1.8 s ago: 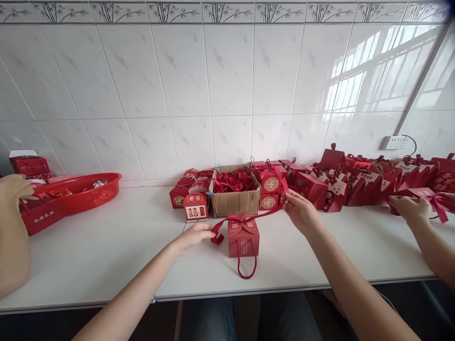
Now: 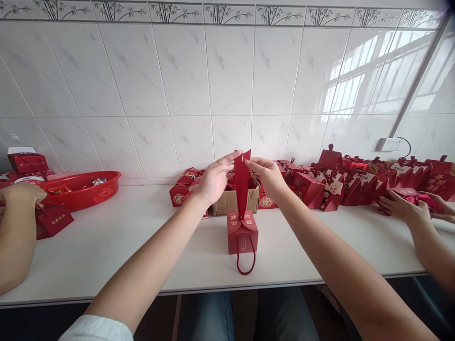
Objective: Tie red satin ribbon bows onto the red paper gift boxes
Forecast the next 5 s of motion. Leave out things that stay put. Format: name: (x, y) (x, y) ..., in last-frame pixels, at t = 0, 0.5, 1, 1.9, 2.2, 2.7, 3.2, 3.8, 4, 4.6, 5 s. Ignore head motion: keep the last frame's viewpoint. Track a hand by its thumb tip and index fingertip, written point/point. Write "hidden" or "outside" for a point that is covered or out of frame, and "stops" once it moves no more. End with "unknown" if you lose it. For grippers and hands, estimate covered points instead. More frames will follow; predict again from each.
red satin ribbon: (242, 186) (241, 186) (242, 216) (243, 221) (243, 221) (251, 219) (250, 212) (242, 216) (241, 216) (237, 217) (234, 206)
left hand: (234, 166)/(243, 151) (233, 165)/(242, 152) (214, 175)/(221, 175) (221, 232)/(219, 236) (225, 216)/(222, 218) (246, 222)/(239, 211) (250, 207)/(248, 206) (232, 218)/(226, 221) (233, 219)/(230, 230) (230, 220)/(220, 229) (243, 191)/(244, 198)
right hand: (245, 161)/(245, 164) (244, 160)/(245, 164) (266, 171)/(269, 175) (268, 216)/(269, 219) (263, 212)/(263, 214) (261, 212)/(264, 220) (253, 211)/(251, 208) (245, 212)/(245, 217) (245, 213)/(244, 219) (241, 217)/(240, 220) (239, 220)/(242, 227)

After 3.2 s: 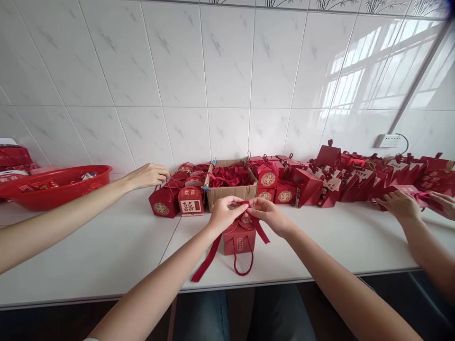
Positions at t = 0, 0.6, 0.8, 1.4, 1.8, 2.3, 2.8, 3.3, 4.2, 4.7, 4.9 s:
red satin ribbon: (246, 209) (238, 214) (237, 214) (233, 214) (230, 203) (239, 210) (238, 211) (238, 212) (236, 211) (235, 215) (235, 220)
left hand: (247, 204)/(245, 203) (228, 216)/(222, 219) (229, 217)/(226, 228) (226, 218)/(215, 227) (240, 188)/(240, 195) (239, 216)/(237, 211) (237, 215)/(235, 213) (237, 217)/(237, 216) (234, 210)/(234, 207) (231, 216)/(234, 217) (231, 218)/(233, 219)
right hand: (249, 209)/(247, 205) (241, 210)/(241, 214) (241, 211)/(240, 216) (237, 215)/(236, 218) (234, 218)/(238, 225) (237, 213)/(242, 224) (240, 212)/(247, 210) (241, 212)/(239, 212) (236, 210)/(238, 222) (241, 213)/(240, 223) (247, 219)/(243, 214)

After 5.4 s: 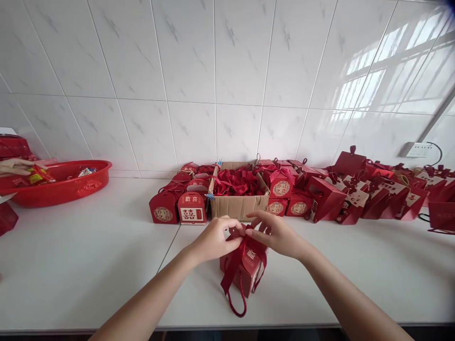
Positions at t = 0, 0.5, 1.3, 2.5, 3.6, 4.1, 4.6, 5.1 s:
red satin ribbon: (243, 239) (239, 246) (238, 246) (245, 245) (251, 245) stops
left hand: (240, 238)/(244, 238) (235, 233)/(240, 234) (241, 238)/(240, 241) (246, 231)/(236, 239) (251, 250)/(248, 232) (252, 241)/(244, 242) (251, 245)/(245, 245) (250, 236)/(246, 241)
right hand: (250, 231)/(247, 220) (254, 246)/(234, 250) (255, 248)/(234, 251) (260, 243)/(243, 246) (265, 237)/(263, 231) (261, 233)/(265, 228) (264, 233)/(267, 230) (258, 239)/(257, 238)

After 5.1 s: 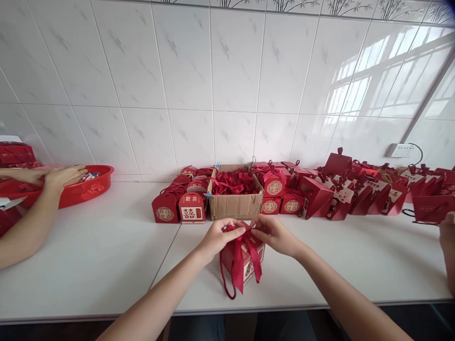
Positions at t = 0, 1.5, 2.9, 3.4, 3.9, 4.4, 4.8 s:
red gift box with cord handle: (242, 257) (243, 263) (249, 256) (319, 199) (309, 170) (298, 186) (297, 186)
red satin ribbon: (245, 235) (242, 240) (299, 176) stops
left hand: (245, 229)/(241, 234) (243, 224)/(243, 235) (231, 272)/(232, 245) (232, 275)/(233, 248) (229, 275)/(236, 257) (228, 276)/(235, 260) (228, 276)/(236, 262)
right hand: (253, 231)/(252, 231) (246, 239)/(245, 243) (253, 294)/(274, 249) (308, 207)/(343, 202) (292, 176)/(328, 169) (280, 212)/(294, 199) (283, 212)/(296, 198)

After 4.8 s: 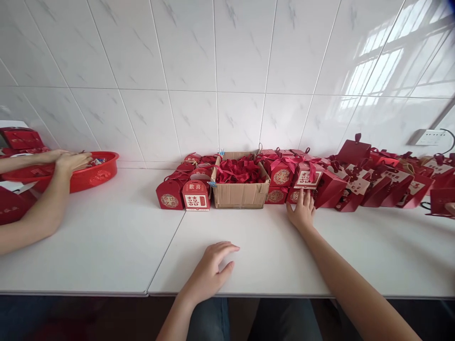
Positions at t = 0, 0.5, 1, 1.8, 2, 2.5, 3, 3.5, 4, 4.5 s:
red gift box with gold emblem and cord handle: (171, 194) (171, 194) (169, 194) (139, 198) (137, 195) (137, 195) (137, 195) (137, 195) (164, 189) (180, 182)
red gift box with gold lettering: (180, 177) (180, 177) (180, 177) (180, 177) (180, 177) (181, 179) (157, 188) (227, 235) stops
left hand: (231, 263)/(239, 250) (194, 210)/(196, 191) (181, 202)/(157, 189) (159, 200)/(125, 197) (179, 188)/(168, 177) (187, 184)/(175, 177) (171, 190)/(142, 166) (163, 189)/(136, 178) (159, 185)/(156, 185) (170, 183)/(167, 181)
right hand: (289, 201)/(303, 188) (289, 202)/(301, 188) (293, 203)/(303, 186) (282, 208)/(282, 195) (275, 213)/(270, 204) (275, 210)/(272, 202) (276, 211)/(274, 205) (281, 210)/(279, 205) (282, 207)/(280, 201) (282, 206)/(281, 199)

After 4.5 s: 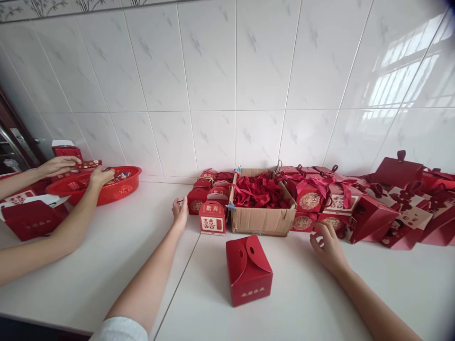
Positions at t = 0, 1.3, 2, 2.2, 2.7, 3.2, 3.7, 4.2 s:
red gift box with gold lettering: (249, 271) (249, 271) (249, 271) (251, 270) (264, 257) stops
red gift box with white double-happiness panel: (213, 218) (192, 212) (214, 215) stops
red satin ribbon: hidden hidden hidden hidden hidden (274, 198) (241, 227) (234, 244)
left hand: (187, 200)/(184, 198) (203, 225)/(180, 202) (215, 234)/(218, 220) (243, 289)/(244, 247) (263, 209)/(270, 209) (272, 199)/(273, 201) (241, 229)/(243, 236) (232, 245)/(251, 234)
right hand: (312, 235)/(310, 226) (316, 237)/(314, 228) (316, 239)/(312, 236) (313, 241)/(308, 241) (311, 243)/(304, 242) (307, 234)/(303, 230) (307, 237)/(303, 237) (247, 207)/(236, 211)

